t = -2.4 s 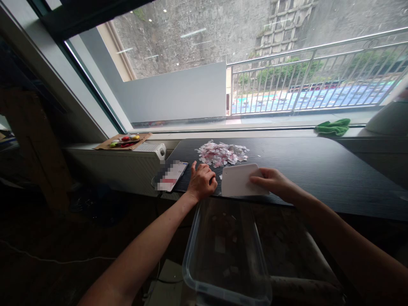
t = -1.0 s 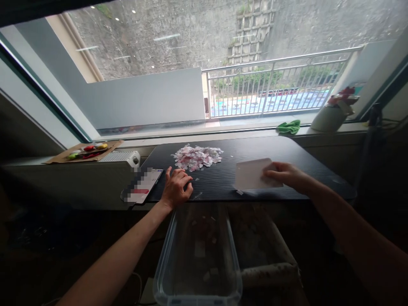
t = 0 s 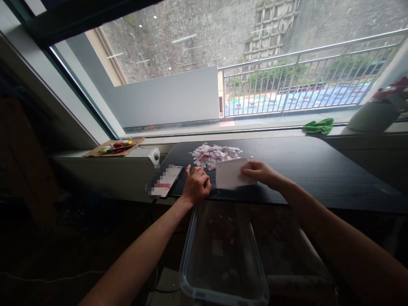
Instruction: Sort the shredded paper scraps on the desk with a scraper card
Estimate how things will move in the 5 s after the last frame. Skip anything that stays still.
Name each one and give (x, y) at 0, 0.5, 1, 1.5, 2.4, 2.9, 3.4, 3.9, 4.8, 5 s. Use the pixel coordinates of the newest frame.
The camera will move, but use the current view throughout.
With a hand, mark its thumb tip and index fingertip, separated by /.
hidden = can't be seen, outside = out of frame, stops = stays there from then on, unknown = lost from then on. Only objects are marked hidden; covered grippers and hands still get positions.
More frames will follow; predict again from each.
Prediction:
white scraper card: (233, 173) (236, 180) (244, 160) (228, 159) (239, 166) (238, 175) (233, 170) (230, 171) (231, 181) (237, 175)
small pinkish paper scrap: hidden hidden hidden (216, 174) (214, 181) (214, 182) (213, 183) (214, 189) (216, 201) (216, 201)
left hand: (209, 181)/(209, 184) (208, 182)/(209, 185) (208, 182)/(209, 184) (209, 182)/(210, 181) (212, 186)/(214, 184) (209, 182)/(211, 184) (207, 190)/(210, 187) (204, 184)/(206, 184) stops
right hand: (239, 172)/(239, 171) (241, 179)/(241, 177) (249, 162)/(250, 160) (235, 160)/(235, 159) (248, 168)/(248, 168) (244, 174)/(243, 173) (241, 172)/(240, 170) (237, 171)/(237, 170) (236, 180)/(237, 179) (241, 175)/(241, 173)

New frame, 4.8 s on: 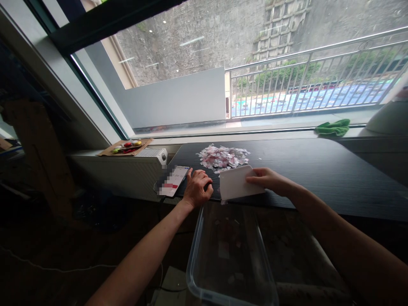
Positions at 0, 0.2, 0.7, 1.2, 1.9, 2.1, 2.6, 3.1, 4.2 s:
white scraper card: (239, 183) (245, 176) (242, 183) (237, 178) (246, 168) (242, 166) (246, 168) (247, 170) (240, 170)
left hand: (210, 185)/(213, 185) (210, 185)/(212, 185) (210, 185)/(212, 185) (210, 185)/(212, 185) (210, 186)/(212, 185) (211, 186)/(213, 184) (211, 186)/(214, 184) (221, 194)/(225, 189) (213, 186)/(215, 184)
right hand: (244, 182)/(245, 181) (250, 177)/(249, 175) (249, 182)/(248, 179) (242, 177)/(242, 175) (253, 169)/(253, 168) (251, 166)/(252, 166) (253, 169)/(254, 169) (255, 171)/(257, 173) (248, 169)/(250, 170)

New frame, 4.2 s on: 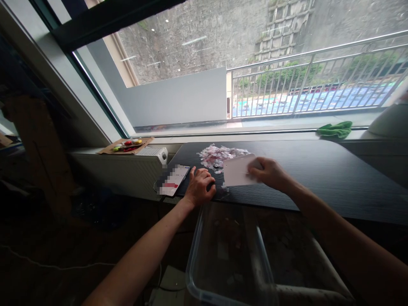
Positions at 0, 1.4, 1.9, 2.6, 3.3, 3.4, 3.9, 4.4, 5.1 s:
white scraper card: (241, 171) (241, 181) (247, 176) (246, 183) (245, 184) (245, 186) (244, 187) (258, 172) (249, 168)
small pinkish paper scrap: (224, 185) (226, 201) (226, 202) (226, 202) (224, 203) (224, 204) hidden hidden hidden
right hand: (249, 170)/(251, 171) (245, 181)/(246, 178) (253, 177)/(252, 174) (251, 183)/(249, 180) (251, 184)/(250, 182) (251, 185)/(250, 183) (252, 186)/(250, 186) (264, 172)/(265, 172) (257, 169)/(256, 170)

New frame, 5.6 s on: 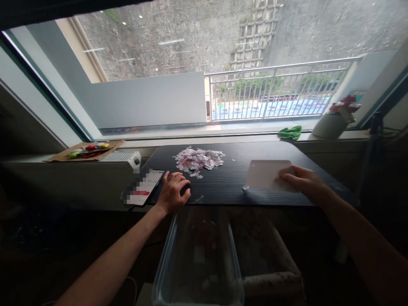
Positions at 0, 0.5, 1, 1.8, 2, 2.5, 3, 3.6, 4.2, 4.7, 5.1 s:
white scraper card: (270, 175) (268, 174) (276, 183) (268, 193) (252, 192) (249, 191) (240, 194) (225, 172) (217, 167) (211, 167) (214, 165)
right hand: (279, 175)/(277, 176) (274, 173)/(274, 172) (283, 182)/(279, 179) (275, 196)/(275, 198) (262, 194)/(263, 197) (256, 197)/(257, 199) (250, 195)/(249, 196) (232, 175)/(231, 173) (224, 168)/(225, 168) (218, 168)/(219, 167) (220, 166)/(221, 166)

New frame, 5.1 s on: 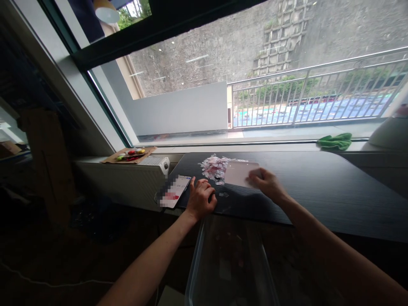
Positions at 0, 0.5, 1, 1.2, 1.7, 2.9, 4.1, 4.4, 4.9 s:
white scraper card: (242, 174) (244, 187) (240, 188) (248, 187) (247, 196) (248, 184) stops
small grayish paper scrap: (222, 195) (222, 195) (220, 203) (221, 209) (221, 209) hidden hidden hidden hidden
left hand: (214, 195)/(216, 194) (213, 196)/(215, 195) (213, 195)/(215, 196) (213, 195)/(215, 195) (213, 195)/(215, 196) (214, 196)/(216, 194) (167, 183)/(176, 183) (157, 191)/(167, 190) (153, 207)/(168, 201)
right hand: (248, 176)/(249, 176) (250, 188)/(250, 187) (245, 187)/(245, 186) (254, 187)/(252, 184) (254, 192)/(253, 191) (256, 185)/(255, 186) stops

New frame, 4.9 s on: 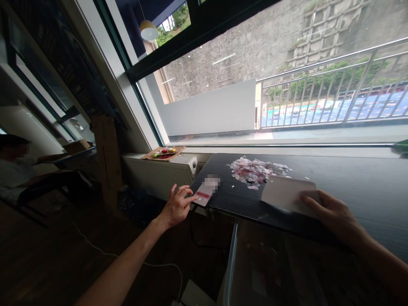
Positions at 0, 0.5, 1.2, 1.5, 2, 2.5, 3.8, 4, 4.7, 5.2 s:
white scraper card: (289, 196) (289, 195) (283, 185) (275, 179) (272, 182) (287, 184) (335, 191) (334, 186) (353, 212) (365, 224)
small white paper scrap: hidden hidden hidden hidden (253, 193) (268, 197) (309, 208) (312, 211) (319, 226) hidden
left hand: (186, 202)/(199, 199) (189, 197)/(202, 194) (237, 194)/(243, 194) (247, 194)/(251, 190) (244, 197)/(247, 194) stops
right hand: (302, 195)/(299, 196) (300, 196)/(298, 196) (293, 184)/(291, 183) (288, 181)/(288, 183) (286, 183)/(284, 184) (298, 186)/(297, 186) (355, 197)/(351, 196) (349, 192)/(349, 192) (371, 218)/(368, 214) (390, 230)/(379, 224)

